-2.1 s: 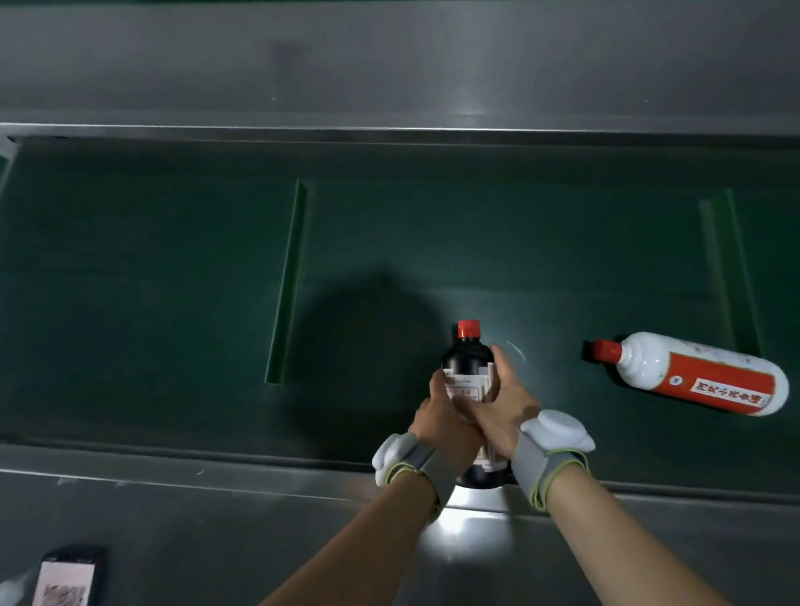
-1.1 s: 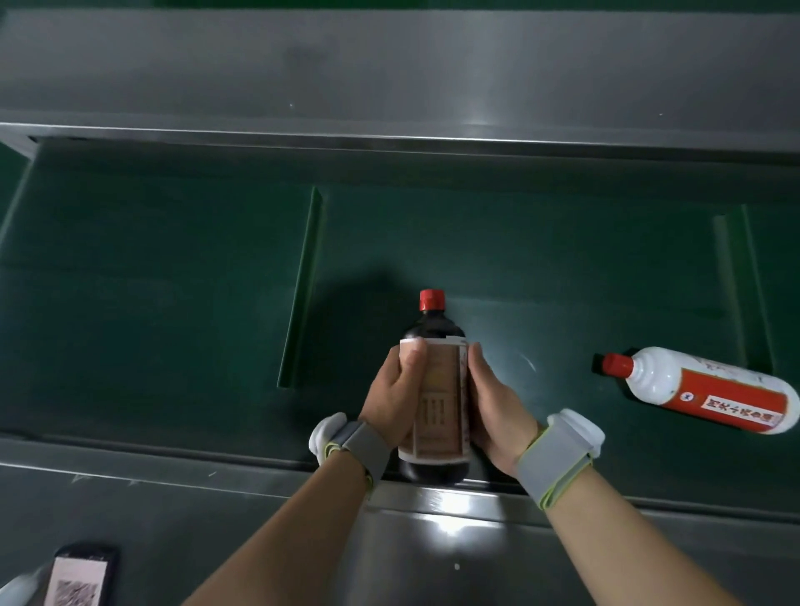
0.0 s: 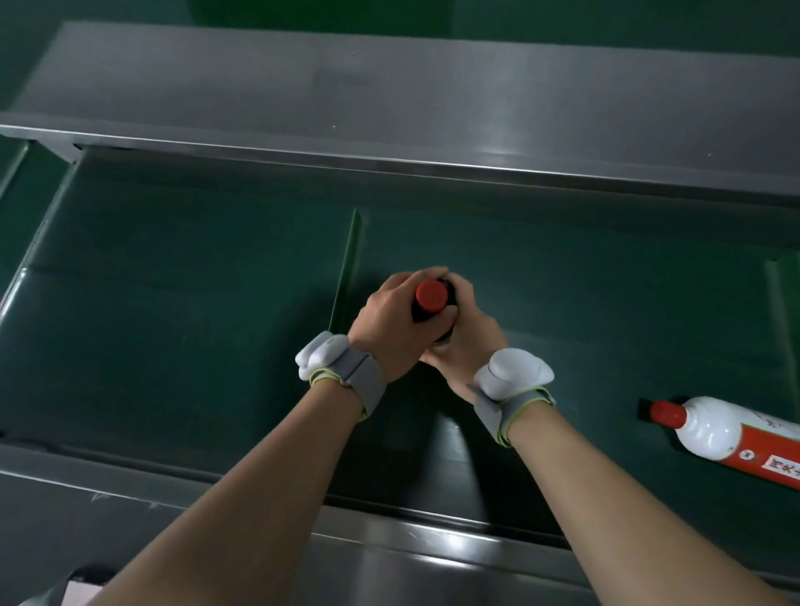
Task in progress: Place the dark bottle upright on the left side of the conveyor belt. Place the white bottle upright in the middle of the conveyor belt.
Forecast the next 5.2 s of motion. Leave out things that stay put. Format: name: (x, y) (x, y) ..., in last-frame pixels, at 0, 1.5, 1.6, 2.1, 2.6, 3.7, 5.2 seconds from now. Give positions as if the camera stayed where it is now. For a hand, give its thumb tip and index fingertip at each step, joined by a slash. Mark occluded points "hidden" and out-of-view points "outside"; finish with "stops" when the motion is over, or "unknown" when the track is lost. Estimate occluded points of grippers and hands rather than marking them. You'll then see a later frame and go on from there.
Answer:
dark bottle with red cap: (432, 315) (389, 288) stops
white bottle with red label: (748, 444) (748, 444) (748, 444) (748, 444) (748, 444) (761, 429) (668, 446)
left hand: (453, 311)/(448, 269) (393, 283)/(369, 268) (383, 288)/(362, 280) (528, 385)/(508, 334) (650, 461)/(626, 391) (742, 462)/(698, 384) (698, 477)/(642, 388)
right hand: (411, 342)/(436, 273) (417, 314)/(426, 281) (424, 322)/(437, 281) (532, 409)/(558, 355) (657, 477)/(688, 421) (740, 457)/(739, 387) (685, 469)/(653, 388)

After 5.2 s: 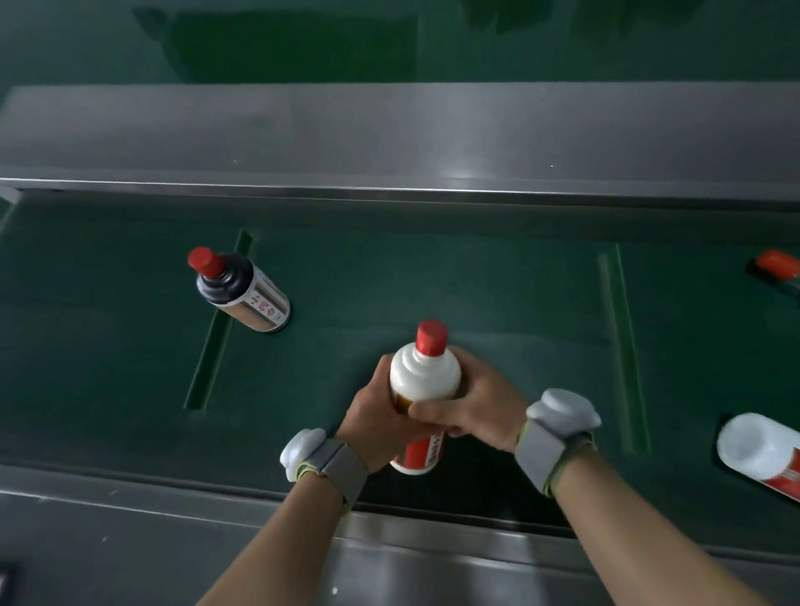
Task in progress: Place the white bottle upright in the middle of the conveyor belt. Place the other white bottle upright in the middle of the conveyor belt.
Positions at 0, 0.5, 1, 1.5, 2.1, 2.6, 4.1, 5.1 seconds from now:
white bottle with red label: (422, 400) (344, 365) (366, 294) (372, 295) (374, 295) (369, 300) stops
white bottle with red ribbon: (765, 455) (765, 455) (765, 455) (765, 455) (765, 455) (765, 455) outside (765, 467)
left hand: (450, 425)/(424, 357) (365, 393)/(329, 326) (379, 321)/(359, 257) (377, 320)/(362, 257) (387, 312)/(323, 258) (427, 361)/(387, 313) outside/(787, 435) outside
right hand: (408, 411)/(417, 353) (324, 387)/(337, 345) (349, 293)/(361, 282) (349, 296)/(366, 271) (388, 305)/(394, 270) (425, 365)/(433, 324) outside outside

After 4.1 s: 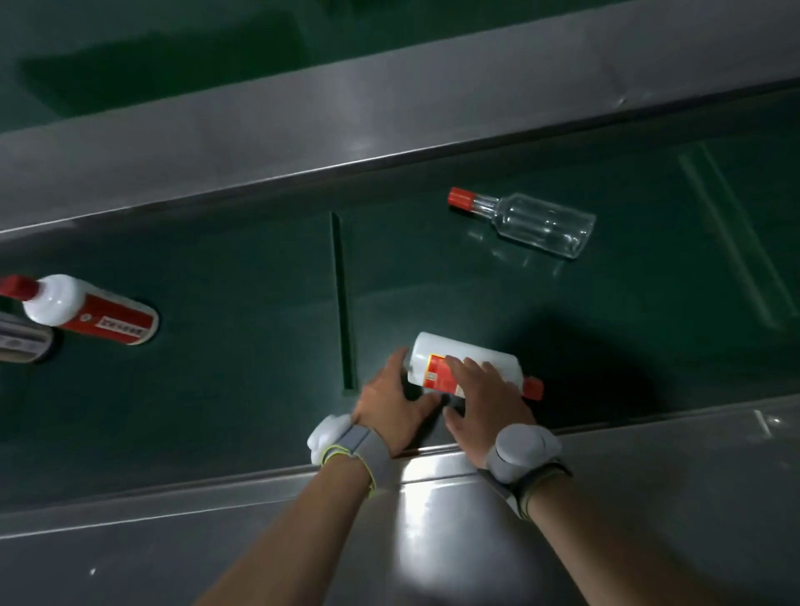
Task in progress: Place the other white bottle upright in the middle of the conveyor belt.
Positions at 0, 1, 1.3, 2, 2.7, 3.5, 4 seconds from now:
white bottle with red ribbon: (470, 370) (469, 375) (469, 377) (444, 348) (438, 357) (420, 335) (379, 287)
left hand: (441, 394)/(409, 346) (454, 393)/(460, 334) (438, 384)/(460, 338) (460, 386)/(408, 370) (445, 355)/(410, 324) (439, 367)/(399, 282) (388, 305)/(359, 244)
right hand: (443, 403)/(446, 352) (477, 398)/(487, 339) (481, 411)/(485, 344) (433, 354)/(440, 350) (425, 311)/(416, 317) (384, 329)/(398, 293) (353, 313)/(368, 265)

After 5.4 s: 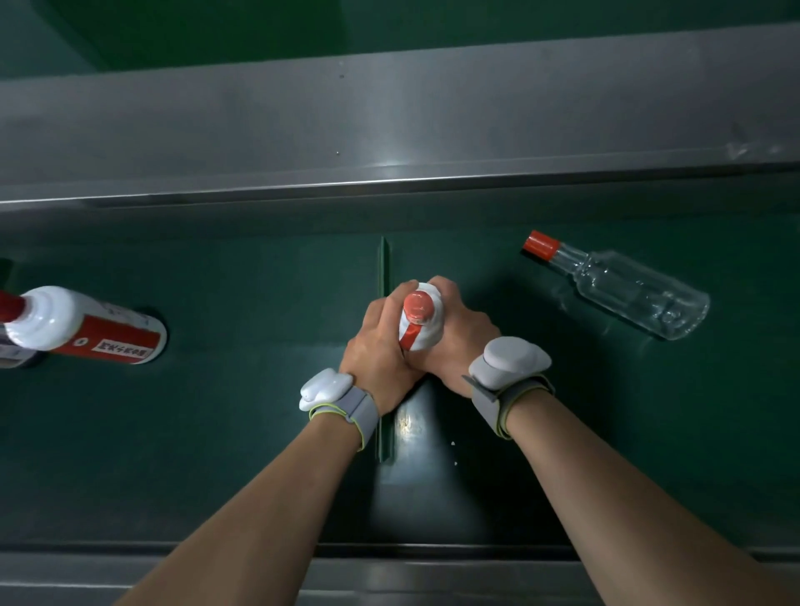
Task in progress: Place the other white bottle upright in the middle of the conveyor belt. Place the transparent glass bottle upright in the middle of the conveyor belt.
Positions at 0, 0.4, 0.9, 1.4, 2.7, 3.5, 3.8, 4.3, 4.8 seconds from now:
transparent glass bottle with red cap: (625, 287) (625, 287) (625, 287) (625, 287) (625, 287) (601, 281) (607, 283) (674, 326) (725, 349)
left hand: (429, 350)/(414, 284) (424, 346)/(404, 272) (422, 346)/(374, 281) (476, 439)/(405, 347) (651, 438)/(600, 379) (602, 437)/(587, 368) (608, 439)/(595, 375) (725, 394)/(633, 325) (782, 417)/(685, 314)
right hand: (400, 342)/(421, 299) (400, 346)/(426, 288) (431, 351)/(444, 290) (497, 448)/(522, 361) (719, 425)/(726, 359) (604, 311)/(606, 238) (606, 311)/(623, 256) (668, 347)/(688, 304) (792, 355)/(755, 301)

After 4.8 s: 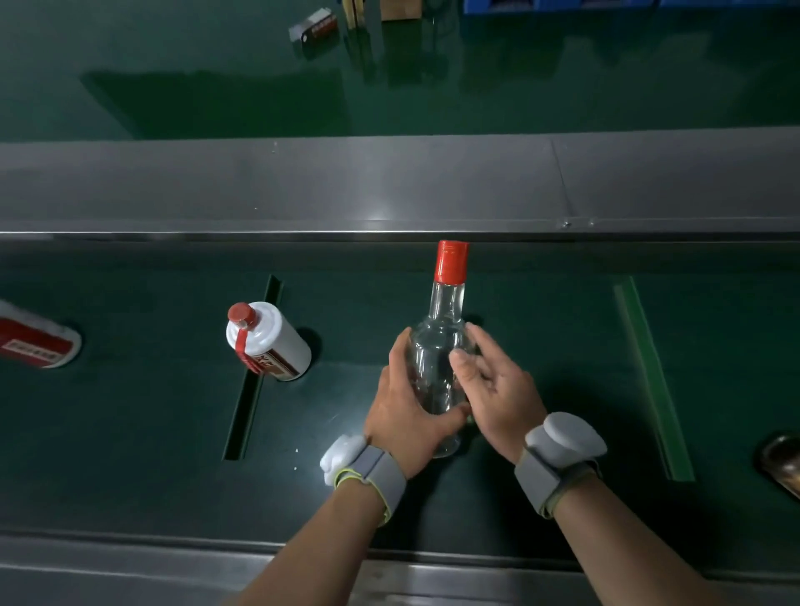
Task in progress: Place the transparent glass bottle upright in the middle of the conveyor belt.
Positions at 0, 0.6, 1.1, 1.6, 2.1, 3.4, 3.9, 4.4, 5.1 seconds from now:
transparent glass bottle with red cap: (441, 356) (443, 424) (439, 434) (447, 430) (457, 414) (457, 340) (460, 348) stops
left hand: (472, 408)/(415, 329) (472, 486)/(436, 415) (470, 483)/(429, 426) (463, 456)/(437, 422) (481, 443)/(453, 396) (467, 357)/(460, 326) (462, 367)/(446, 318) (458, 372)/(449, 348) (488, 510)/(466, 447)
right hand: (451, 354)/(457, 320) (448, 351)/(433, 377) (448, 347)/(427, 376) (457, 342)/(435, 366) (467, 329)/(444, 354) (449, 336)/(452, 315) (450, 346)/(455, 321) (476, 393)/(479, 366) (504, 492)/(512, 431)

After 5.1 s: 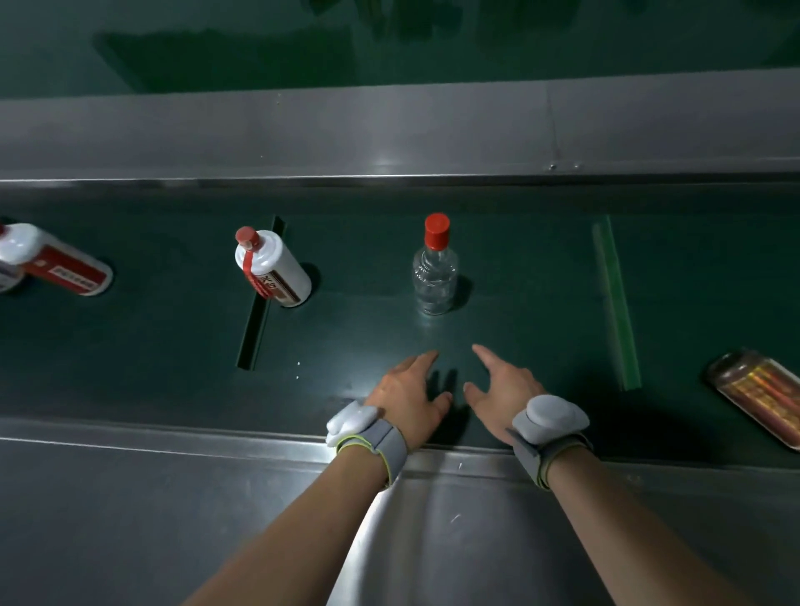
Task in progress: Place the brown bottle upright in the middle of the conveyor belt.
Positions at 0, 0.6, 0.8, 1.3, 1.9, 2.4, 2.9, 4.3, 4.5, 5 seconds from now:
brown bottle with gold label: (761, 396) (761, 396) (761, 396) (697, 398) (700, 401) (687, 415) (682, 383) (712, 384) (710, 375) (702, 339)
left hand: (449, 392)/(435, 347) (567, 463)/(551, 402) (657, 464)/(632, 405) outside (783, 409)/outside (754, 413)/(776, 361) (781, 402)/(766, 343) outside outside outside
right hand: (463, 380)/(476, 336) (593, 472)/(607, 415) (679, 473)/(684, 417) outside outside outside outside outside outside outside

